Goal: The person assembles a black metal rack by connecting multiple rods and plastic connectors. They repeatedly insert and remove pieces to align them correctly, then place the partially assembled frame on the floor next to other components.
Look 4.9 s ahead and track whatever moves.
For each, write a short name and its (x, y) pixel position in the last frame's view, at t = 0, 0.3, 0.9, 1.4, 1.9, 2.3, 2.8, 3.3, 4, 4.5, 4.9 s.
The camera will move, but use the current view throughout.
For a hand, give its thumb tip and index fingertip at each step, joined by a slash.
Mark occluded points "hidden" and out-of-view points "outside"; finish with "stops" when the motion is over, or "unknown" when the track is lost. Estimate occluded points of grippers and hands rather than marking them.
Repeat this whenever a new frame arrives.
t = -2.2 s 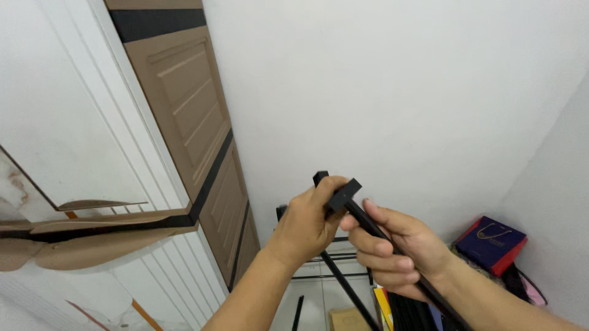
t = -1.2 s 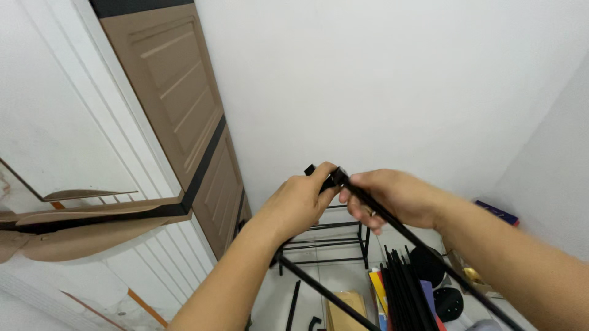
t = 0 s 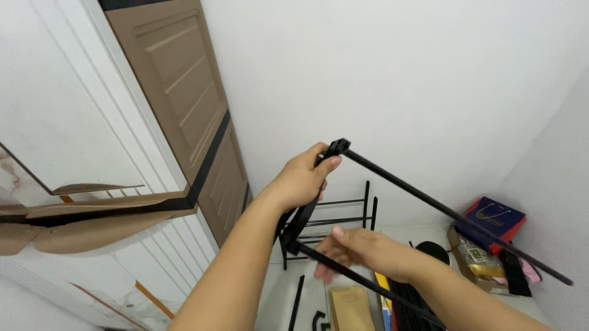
black metal rod: (451, 213) (465, 188) (407, 192) (415, 257) (443, 189) (436, 187) (427, 184) (404, 185) (404, 192) (372, 225) (403, 246)
black metal rod: (373, 287) (390, 281) (438, 263) (344, 282) (407, 238) hidden hidden hidden hidden hidden hidden
curved black plastic connector: (311, 198) (322, 178) (311, 187) (344, 189) (387, 242) (427, 230) (424, 241) (420, 245) (410, 244) (359, 219) (362, 171)
curved black plastic connector: (294, 207) (306, 192) (294, 216) (285, 206) (366, 226) (381, 234) (407, 243) (408, 251) (391, 234) (328, 262) (335, 178)
left hand: (340, 160)/(335, 157) (347, 142)/(343, 148) (320, 153)/(317, 167) (357, 211)/(355, 160) (410, 198)/(390, 177) (423, 177)/(408, 181) (402, 194)/(402, 198) (402, 202)/(398, 206) (404, 217)/(396, 218) (357, 235)/(347, 210) (364, 176)/(357, 164)
right hand: (335, 224)/(318, 254) (322, 224)/(319, 257) (322, 228)/(337, 228) (365, 204)/(356, 216) (386, 182)/(389, 178) (393, 194)/(399, 194) (387, 183)/(400, 199) (374, 191)/(386, 206) (375, 201)/(386, 215) (367, 233)/(369, 227) (367, 184)/(362, 200)

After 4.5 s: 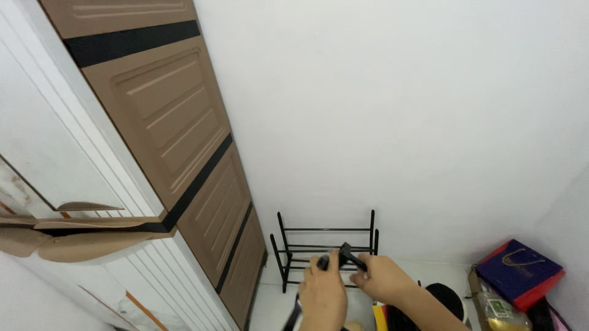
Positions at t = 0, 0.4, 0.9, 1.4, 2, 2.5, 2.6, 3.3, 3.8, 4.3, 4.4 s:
black metal rod: (361, 264) (375, 295) (384, 274) (384, 278) (380, 277) (387, 284) (384, 279) (387, 275) (384, 284) (334, 204) (327, 204)
black metal rod: hidden hidden (331, 303) (333, 298) (329, 294) (331, 294) (329, 297) (371, 261) (401, 235) (454, 251) (437, 246)
curved black plastic connector: (342, 257) (335, 211) (328, 181) (329, 188) (328, 190) (331, 193) (333, 194) (319, 202) (357, 195) (363, 181) (357, 180)
curved black plastic connector: (304, 299) (306, 217) (278, 204) (280, 203) (279, 203) (281, 208) (282, 208) (275, 191) (274, 191) (304, 164) (296, 197)
left hand: (338, 274)/(331, 246) (336, 217)/(331, 203) (334, 163)/(327, 175) (325, 168)/(324, 176) (321, 173)/(322, 178) (325, 177)/(325, 179) (328, 176)/(327, 179) (345, 175)/(334, 181) (345, 176)/(330, 176) (337, 179)/(327, 175) (337, 179)/(328, 177)
right hand: (353, 272)/(358, 265) (345, 224)/(339, 239) (337, 193)/(337, 212) (333, 202)/(334, 218) (335, 204)/(336, 218) (337, 209)/(340, 224) (339, 206)/(340, 223) (333, 196)/(334, 213) (329, 207)/(336, 218) (327, 210)/(337, 214) (323, 214)/(333, 217)

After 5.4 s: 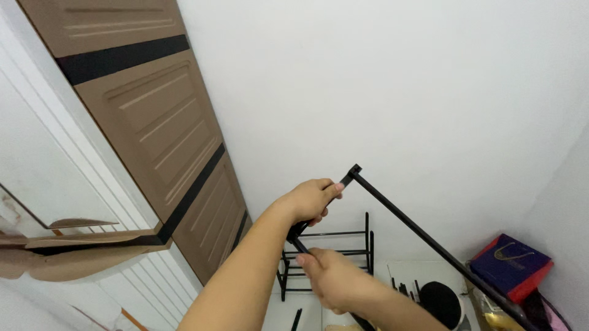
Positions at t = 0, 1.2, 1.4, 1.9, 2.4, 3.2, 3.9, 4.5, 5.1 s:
black metal rod: (354, 315) (319, 314) (321, 312) (325, 308) (296, 298) (324, 284) (355, 261) (356, 282) (361, 281)
black metal rod: (442, 253) (383, 234) (377, 240) (369, 249) (362, 282) (338, 290) (327, 253) (345, 265) (347, 264)
curved black plastic connector: (327, 200) (322, 195) (316, 191) (312, 200) (262, 178) (295, 165) (331, 142) (330, 166) (333, 163)
curved black plastic connector: hidden (271, 216) (269, 221) (269, 226) (241, 206) (251, 185) (261, 177) (260, 198) (275, 197)
left hand: (341, 185)/(338, 199) (328, 196)/(316, 185) (318, 194)/(310, 187) (307, 205)/(301, 196) (279, 185)/(271, 173) (309, 174)/(294, 148) (320, 167)/(306, 168) (328, 181)/(305, 181) (335, 175)/(313, 178)
right hand: (303, 257)/(308, 272) (351, 206)/(346, 222) (345, 208)/(345, 223) (339, 219)/(346, 237) (317, 245)/(330, 262) (295, 262)/(308, 275) (309, 190)/(292, 211) (299, 215)/(307, 234) (310, 215)/(318, 235)

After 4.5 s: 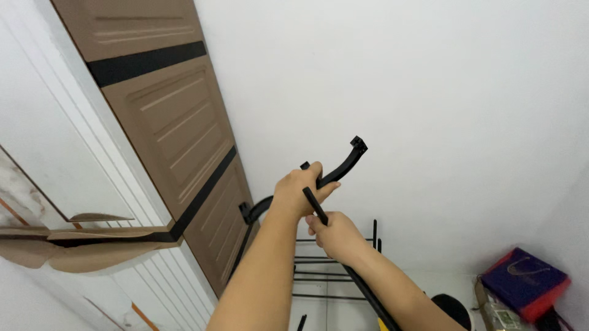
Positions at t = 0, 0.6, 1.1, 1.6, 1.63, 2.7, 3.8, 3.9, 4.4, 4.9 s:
black metal rod: (364, 287) (369, 287) (369, 291) (364, 271) (364, 269) (343, 281) (348, 283) (353, 286) (379, 268) (403, 263)
black metal rod: (352, 269) (355, 268) (357, 271) (348, 260) (348, 260) (340, 238) (326, 244) (319, 223) (287, 213) (273, 223)
curved black plastic connector: (341, 170) (344, 167) (340, 171) (342, 165) (343, 163) (303, 185) (319, 180) (319, 179) (288, 182) (312, 190)
curved black plastic connector: (271, 200) (285, 199) (290, 200) (290, 194) (290, 193) (288, 233) (291, 232) (294, 223) (276, 189) (214, 278)
left hand: (339, 185)/(316, 184) (346, 179)/(324, 182) (345, 183)/(325, 187) (343, 177)/(329, 180) (343, 175)/(330, 178) (303, 174)/(316, 186) (318, 183)/(319, 181) (310, 175)/(310, 168) (293, 180)/(294, 165) (263, 237)/(264, 223)
right hand: (308, 218)/(316, 237) (319, 218)/(327, 238) (322, 225)/(331, 245) (329, 213)/(316, 228) (331, 212)/(315, 224) (366, 179)/(357, 175) (315, 218)/(329, 212) (308, 239)/(313, 239) (343, 209)/(335, 216) (364, 192)/(353, 194)

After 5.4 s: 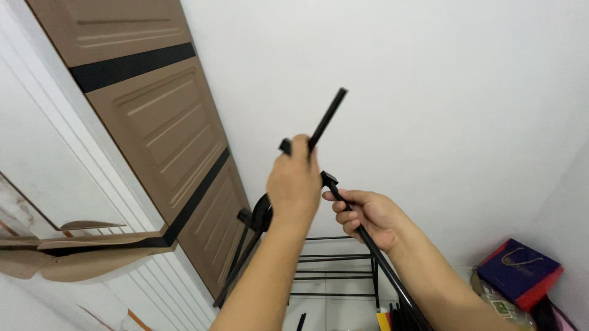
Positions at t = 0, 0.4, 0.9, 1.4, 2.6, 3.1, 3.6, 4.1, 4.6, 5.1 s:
black metal rod: (381, 260) (375, 264) (372, 273) (337, 231) (322, 205) (301, 198) (303, 226) (368, 253) (514, 293) (476, 287)
black metal rod: (276, 204) (295, 205) (269, 227) (205, 189) (303, 225) (299, 217) (301, 254) (376, 290) (506, 328) (466, 308)
curved black plastic connector: (324, 180) (320, 181) (310, 172) (206, 216) (303, 206) (287, 190) (299, 231) (371, 254) (532, 256) (500, 237)
curved black plastic connector: (265, 202) (283, 196) hidden hidden (297, 216) (274, 187) (289, 231) (362, 253) (551, 283) (519, 257)
left hand: (311, 153)/(302, 144) (327, 169)/(312, 170) (322, 173)/(314, 175) (221, 173)/(204, 179) (334, 167)/(311, 133) (297, 162)/(266, 143) (313, 200)/(285, 168) (387, 231)/(337, 194) (456, 305)/(434, 269) (444, 316)/(438, 293)
right hand: (341, 191)/(328, 198) (334, 194)/(326, 201) (323, 199)/(325, 214) (314, 218)/(327, 224) (319, 90)/(296, 95) (289, 234)/(308, 179) (285, 262)/(305, 210) (362, 287)/(361, 273) (535, 275)/(511, 260) (508, 244)/(491, 235)

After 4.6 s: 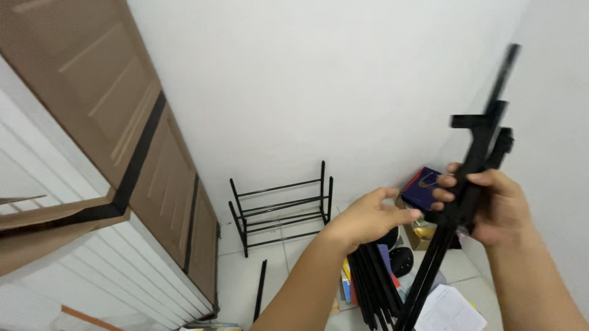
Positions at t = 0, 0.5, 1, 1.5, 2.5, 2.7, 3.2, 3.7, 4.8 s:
black metal rod: (457, 198) (431, 197) (343, 202) (326, 203) (308, 237) (330, 237) (336, 237) (331, 221) (301, 213)
black metal rod: (451, 225) (424, 216) (338, 221) (323, 212) (314, 250) (320, 249) (333, 247) (332, 230) (291, 244)
curved black plastic connector: (472, 165) (452, 152) (354, 151) (330, 193) (330, 214) (341, 216) (338, 219) (334, 205) (299, 222)
curved black plastic connector: (485, 184) (466, 166) (369, 166) (343, 197) (348, 217) (359, 217) (358, 219) (351, 203) (305, 248)
left hand: (418, 214)/(393, 191) (410, 224)/(396, 210) (353, 208)/(351, 213) (316, 239)/(305, 227) (317, 255)/(306, 233) (327, 268)/(306, 233) (304, 302)/(294, 287) (289, 279)/(287, 268) (265, 296)/(258, 258)
right hand: (475, 179)/(455, 172) (459, 156)/(443, 152) (365, 150)/(351, 145) (323, 180)/(321, 184) (325, 211)/(319, 215) (332, 215)/(331, 218) (325, 218)/(330, 223) (323, 193)/(324, 199) (450, 16)/outside

